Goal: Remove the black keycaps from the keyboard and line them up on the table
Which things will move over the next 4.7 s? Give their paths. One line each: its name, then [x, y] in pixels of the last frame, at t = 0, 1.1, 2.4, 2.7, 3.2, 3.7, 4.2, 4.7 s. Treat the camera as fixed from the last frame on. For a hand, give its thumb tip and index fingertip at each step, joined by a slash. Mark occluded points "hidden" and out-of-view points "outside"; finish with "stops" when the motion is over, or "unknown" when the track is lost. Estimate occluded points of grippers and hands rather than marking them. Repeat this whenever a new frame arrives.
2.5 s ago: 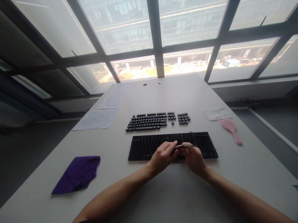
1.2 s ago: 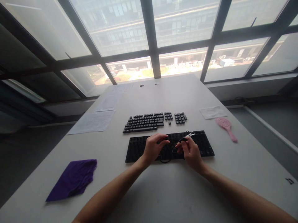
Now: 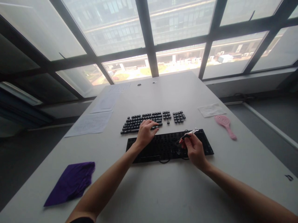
keycap puller: [188, 134] [181, 150] [186, 140] [180, 149] [186, 142] [186, 144] [187, 143] [188, 142]
black keycap: hidden hidden hidden hidden hidden [180, 149] [179, 148] [168, 139]
left hand: [158, 129]/[159, 126] [180, 157]/[179, 154] [180, 156]/[181, 152] [178, 153]/[176, 148] [180, 156]/[179, 149] [178, 154]/[178, 145] [175, 152]/[179, 150] [169, 141]/[168, 139]
right hand: [185, 138]/[184, 140] [182, 151]/[180, 155] [184, 145]/[182, 146] [181, 151]/[178, 151] [183, 149]/[182, 148] [183, 148]/[182, 149] [183, 148]/[181, 147] [183, 147]/[183, 146]

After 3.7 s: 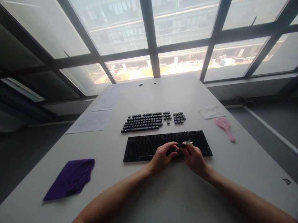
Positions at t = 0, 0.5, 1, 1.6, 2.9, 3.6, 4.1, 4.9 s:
keycap puller: [185, 144] [186, 143] [187, 143] [187, 143] [197, 134] [194, 139] [191, 143] [192, 139]
black keycap: [178, 149] [178, 147] [167, 139] [165, 134] hidden [161, 126] stops
left hand: [177, 154]/[177, 145] [174, 152]/[178, 150] [169, 141]/[167, 139] [166, 134]/[167, 133] [166, 131]/[168, 130] [183, 159]/[184, 155] [185, 154]/[185, 151] [180, 145]/[181, 142]
right hand: [182, 148]/[181, 149] [182, 148]/[180, 147] [182, 147]/[182, 146] [182, 147]/[181, 147] [192, 140]/[192, 140] [185, 154]/[183, 159] [188, 146]/[187, 149] [189, 142]/[188, 142]

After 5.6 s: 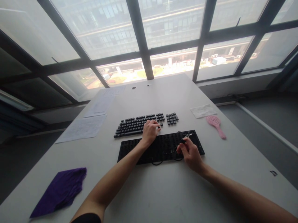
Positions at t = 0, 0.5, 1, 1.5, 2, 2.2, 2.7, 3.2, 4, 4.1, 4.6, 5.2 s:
keycap puller: [185, 138] [189, 136] [189, 137] [189, 136] [189, 139] [189, 141] [188, 144] [187, 141] [190, 138] [190, 138] [190, 138] [194, 136]
black keycap: hidden hidden hidden hidden hidden hidden [182, 150] [180, 148] [163, 127] stops
left hand: [160, 129]/[161, 127] [159, 129]/[159, 126] [159, 128]/[159, 127] [166, 135]/[168, 133] [175, 153]/[180, 153] [183, 161]/[183, 156] [181, 154]/[182, 148] [179, 155]/[181, 148] [164, 129]/[163, 128] [164, 129]/[163, 128] [163, 128]/[162, 127] [170, 134]/[171, 133]
right hand: [180, 144]/[180, 144] [185, 140]/[186, 142] [184, 142]/[185, 142] [185, 142]/[186, 143] [182, 152]/[182, 156] [183, 154]/[182, 158] [184, 147]/[183, 148] [183, 147]/[182, 146] [185, 143]/[186, 143] [185, 143]/[186, 143] [185, 144]/[186, 145] [191, 142]/[191, 143]

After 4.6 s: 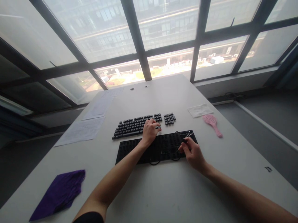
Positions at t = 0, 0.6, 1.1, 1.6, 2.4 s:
keycap puller: [186, 138] [191, 135] [183, 148] [188, 139] [188, 139]
left hand: [160, 128]/[160, 127] [167, 134]/[168, 133] [178, 156]/[181, 154] [182, 155]/[182, 152] [180, 153]/[183, 151]
right hand: [182, 143]/[183, 144] [187, 141]/[187, 142] [183, 150]/[184, 154] [185, 145]/[185, 148] [185, 142]/[185, 144]

